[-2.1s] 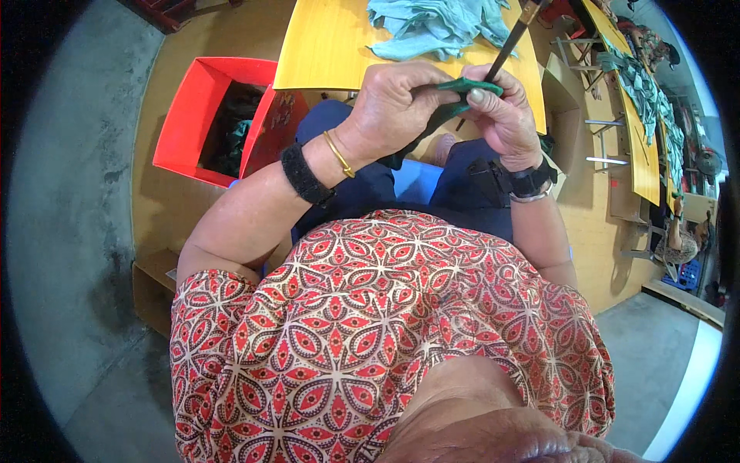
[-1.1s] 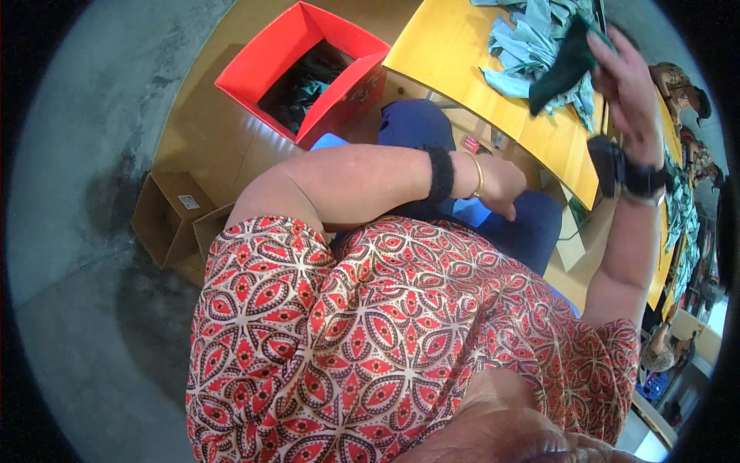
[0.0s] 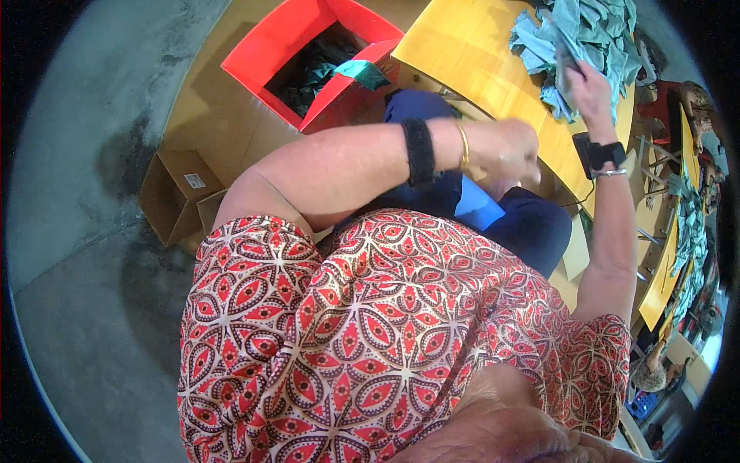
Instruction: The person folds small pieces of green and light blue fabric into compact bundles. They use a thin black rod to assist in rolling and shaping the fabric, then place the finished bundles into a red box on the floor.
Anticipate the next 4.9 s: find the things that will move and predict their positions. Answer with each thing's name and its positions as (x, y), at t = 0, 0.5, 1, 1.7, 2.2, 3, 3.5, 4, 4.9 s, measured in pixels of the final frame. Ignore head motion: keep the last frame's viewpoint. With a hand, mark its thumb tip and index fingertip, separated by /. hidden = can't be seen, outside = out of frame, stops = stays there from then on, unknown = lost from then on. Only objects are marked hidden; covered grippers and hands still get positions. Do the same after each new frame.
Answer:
thin black rod: (571, 60) (598, 77) (629, 102) (625, 125) (633, 138) (644, 184) (593, 160) (593, 161) (601, 163)
dark green fabric piece: (361, 73) (348, 71) (341, 69) (331, 44) hidden hidden hidden hidden hidden
light blue and green fabric piece: (563, 56) (595, 90) (578, 111) (575, 124) (599, 132) (565, 175) (585, 157) (577, 152) (572, 153)
left hand: (535, 174)/(526, 166) (418, 46)/(401, 40) (380, 66)/(370, 64) (321, 51)/(344, 49) (548, 42)/(547, 46) (578, 166)/(592, 157) (571, 187)/(589, 172) (580, 154)/(574, 157) (573, 143)/(585, 130)
right hand: (571, 69)/(569, 61) (628, 87)/(625, 87) (608, 107)/(605, 105) (606, 124)/(604, 123) (621, 137)/(615, 137) (633, 170)/(626, 169) (586, 157)/(574, 163) (588, 167)/(581, 178) (587, 171)/(577, 171)

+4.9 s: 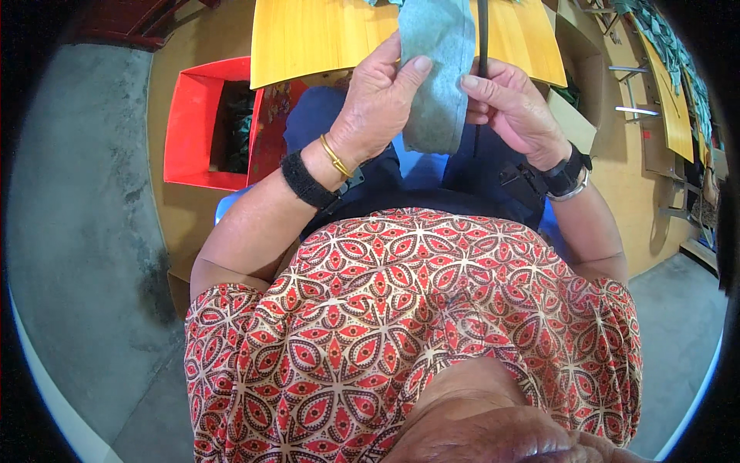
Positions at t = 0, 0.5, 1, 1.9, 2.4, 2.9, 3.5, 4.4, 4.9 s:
thin black rod: (483, 52) (480, 59) (477, 61) (455, 57) (451, 67) (435, 67) (439, 71) (465, 68) (489, 59)
light blue and green fabric piece: (437, 72) (454, 111) (449, 104) (450, 96) (439, 88) (440, 109) (439, 98) (431, 72) (438, 64)
left hand: (428, 60)/(435, 31) (444, 81)/(423, 71) (449, 90)/(447, 93) (450, 92)/(448, 97) (420, 70)/(421, 64) (446, 99)/(454, 102) (422, 90)/(418, 81) (420, 74)/(422, 73) (425, 71)/(429, 64)
right hand: (470, 76)/(462, 84) (462, 76)/(458, 85) (458, 87)/(458, 97) (461, 77)/(459, 66) (452, 89)/(442, 89) (456, 93)/(450, 86) (446, 108)/(437, 98) (437, 88)/(445, 91) (453, 82)/(454, 76)

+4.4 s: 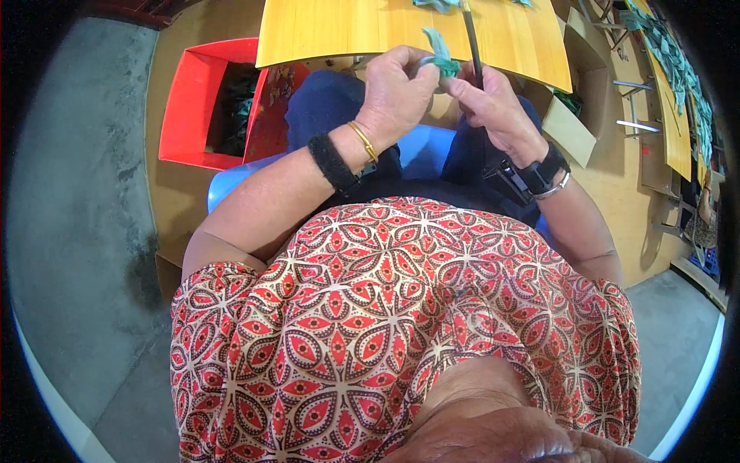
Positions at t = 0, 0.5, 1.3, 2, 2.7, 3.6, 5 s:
thin black rod: (476, 64) (500, 57) (492, 49) (491, 49) (493, 55) (488, 65) (490, 61)
light blue and green fabric piece: (442, 65) (449, 57) (463, 70) (458, 63) (456, 93) (458, 87) (475, 85)
left hand: (430, 66)/(431, 65) (436, 63)/(440, 57) (473, 89)/(472, 92) (441, 56)/(446, 50) (455, 82)/(461, 86) (452, 69)/(441, 72) (457, 79)/(450, 74)
right hand: (447, 81)/(454, 85) (463, 77)/(464, 71) (481, 75)/(475, 63) (472, 82)/(468, 68) (473, 76)/(467, 68) (471, 91)/(460, 76) (477, 98)/(468, 76)

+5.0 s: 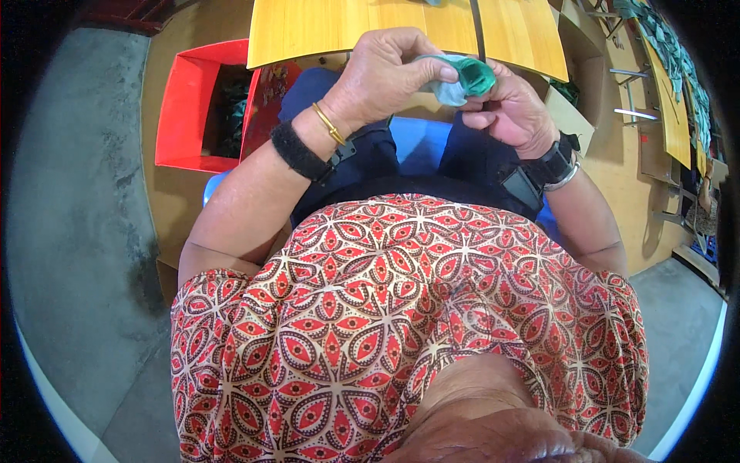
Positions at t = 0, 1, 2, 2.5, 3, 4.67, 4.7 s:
thin black rod: (481, 53) (517, 46) (524, 46) (502, 49) (511, 51) stops
light blue and green fabric piece: (467, 79) (481, 59) (461, 48) (468, 51) (467, 64) (470, 36) (474, 36)
left hand: (449, 73)/(442, 69) (469, 67)/(465, 76) (412, 18)/(441, 29) (455, 57)/(449, 64) (442, 34)/(440, 40) (443, 55)/(444, 63) (444, 57)/(446, 65)
right hand: (470, 92)/(460, 70) (503, 90)/(498, 110) (492, 58)/(489, 75) (470, 57)/(473, 67) (496, 65)/(471, 81) (481, 45)/(478, 49) (483, 43)/(482, 47)

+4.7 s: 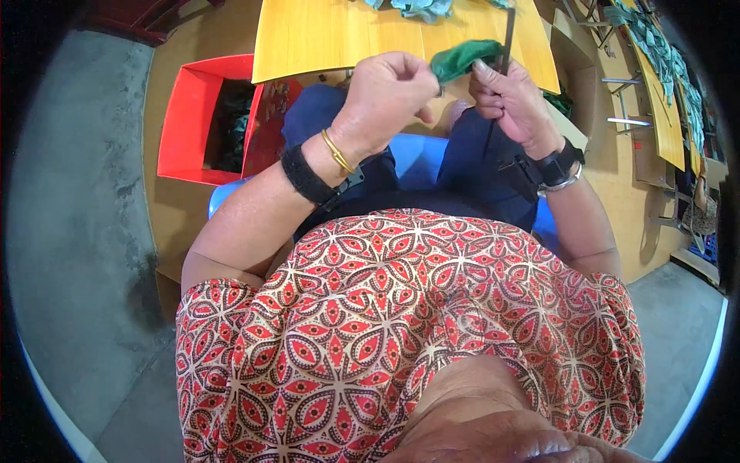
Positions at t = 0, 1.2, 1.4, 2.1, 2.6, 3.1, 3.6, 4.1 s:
thin black rod: (503, 72) (443, 119) (446, 121) (472, 62) (487, 66) (479, 68) (480, 77) (501, 65)
light blue and green fabric piece: (465, 58) (434, 62) (432, 58) (438, 122) (452, 97) (450, 99) (447, 108) (436, 81)
left hand: (437, 80)/(439, 87) (432, 78)/(438, 68) (434, 68)/(439, 56) (437, 86)/(445, 78) (447, 95)/(447, 78) (438, 92)/(436, 83) (438, 88)/(431, 82) (436, 65)/(441, 52)
right hand: (474, 64)/(473, 68) (468, 110)/(456, 98) (469, 106)/(451, 87) (449, 92)/(448, 69) (463, 85)/(463, 69) (462, 88)/(454, 73) (457, 95)/(459, 85) (463, 76)/(453, 59)

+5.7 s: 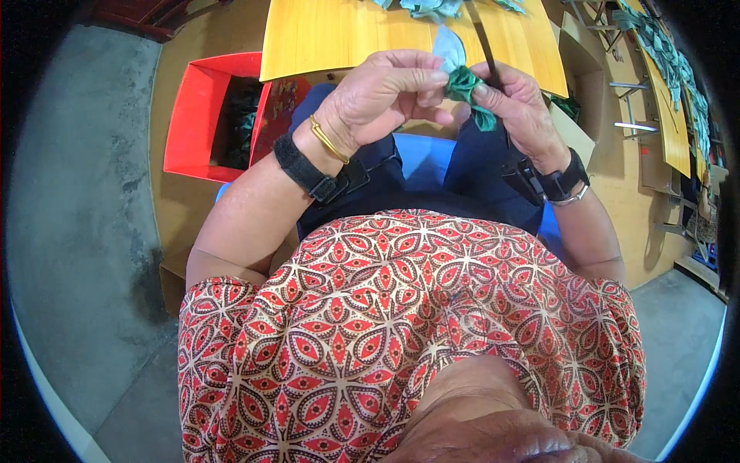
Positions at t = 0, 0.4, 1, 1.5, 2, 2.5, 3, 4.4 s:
thin black rod: (493, 69) (490, 72) (491, 105) (491, 75) (472, 90) (467, 68) (484, 71) (482, 85)
light blue and green fabric piece: (461, 83) (457, 87) (458, 90) (440, 63) (430, 73) (455, 82) (453, 93) (461, 132)
left hand: (437, 73)/(450, 78) (429, 63)/(446, 66) (446, 92)/(452, 94) (428, 59)/(427, 49) (408, 52)/(411, 46) (442, 80)/(437, 74) (432, 69)/(437, 69) (435, 88)/(444, 85)
right hand: (470, 90)/(458, 75) (466, 94)/(456, 79) (484, 100)/(470, 90) (469, 92)/(469, 80) (458, 112)/(454, 98) (450, 98)/(453, 84) (458, 97)/(450, 89) (465, 118)/(441, 99)

